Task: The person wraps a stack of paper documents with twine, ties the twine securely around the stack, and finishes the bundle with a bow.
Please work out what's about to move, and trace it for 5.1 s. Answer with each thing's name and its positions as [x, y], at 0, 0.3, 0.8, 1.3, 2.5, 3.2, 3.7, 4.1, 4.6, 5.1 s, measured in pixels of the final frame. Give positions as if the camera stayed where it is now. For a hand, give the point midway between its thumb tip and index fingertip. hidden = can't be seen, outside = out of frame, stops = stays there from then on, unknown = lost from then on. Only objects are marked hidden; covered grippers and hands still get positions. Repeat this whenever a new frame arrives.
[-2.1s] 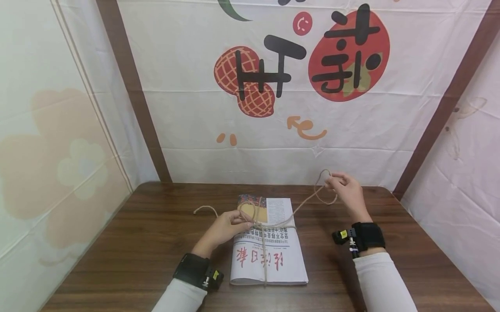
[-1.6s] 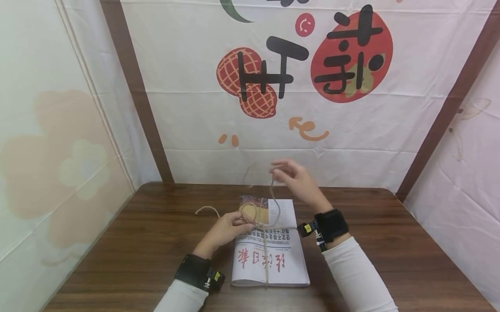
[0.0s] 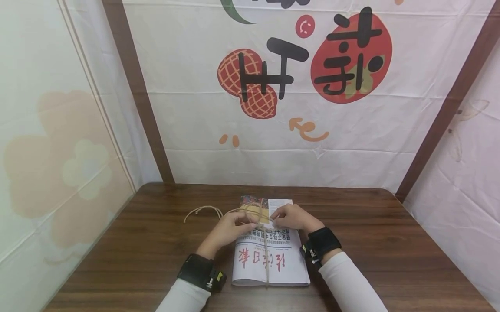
left hand: [246, 223] [246, 223] [245, 226] [249, 221] [249, 225] [242, 221] [224, 216] [213, 236] [217, 239] [212, 210]

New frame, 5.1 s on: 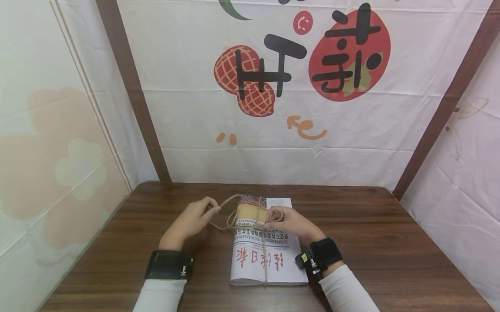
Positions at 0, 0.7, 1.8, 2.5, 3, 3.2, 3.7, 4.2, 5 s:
left hand: [209, 210] [209, 191] [229, 229] [247, 242] [249, 219] [248, 229] [242, 233] [240, 219] [248, 220]
right hand: [255, 224] [255, 223] [255, 224] [256, 224] [256, 224] [256, 223] [256, 222] [257, 220] [255, 214]

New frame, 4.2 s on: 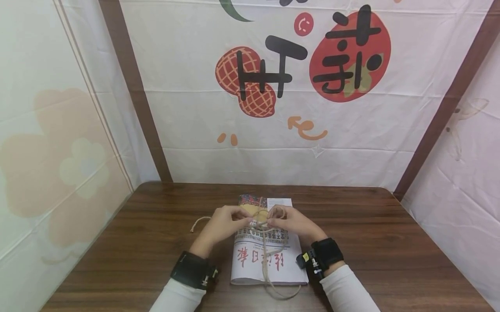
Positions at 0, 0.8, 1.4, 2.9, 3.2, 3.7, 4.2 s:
right hand: [258, 219] [256, 214] [258, 223] [300, 210] [270, 221] [254, 236] [257, 223]

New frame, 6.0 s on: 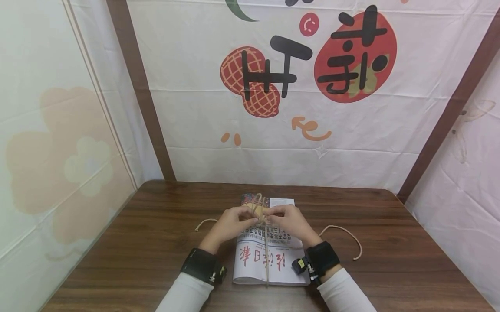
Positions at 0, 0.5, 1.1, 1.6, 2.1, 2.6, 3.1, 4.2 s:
left hand: [247, 219] [238, 219] [230, 222] [217, 216] [211, 217] [209, 221] [208, 223] [233, 232]
right hand: [255, 215] [263, 214] [277, 217] [279, 218] [284, 217] [285, 219] stops

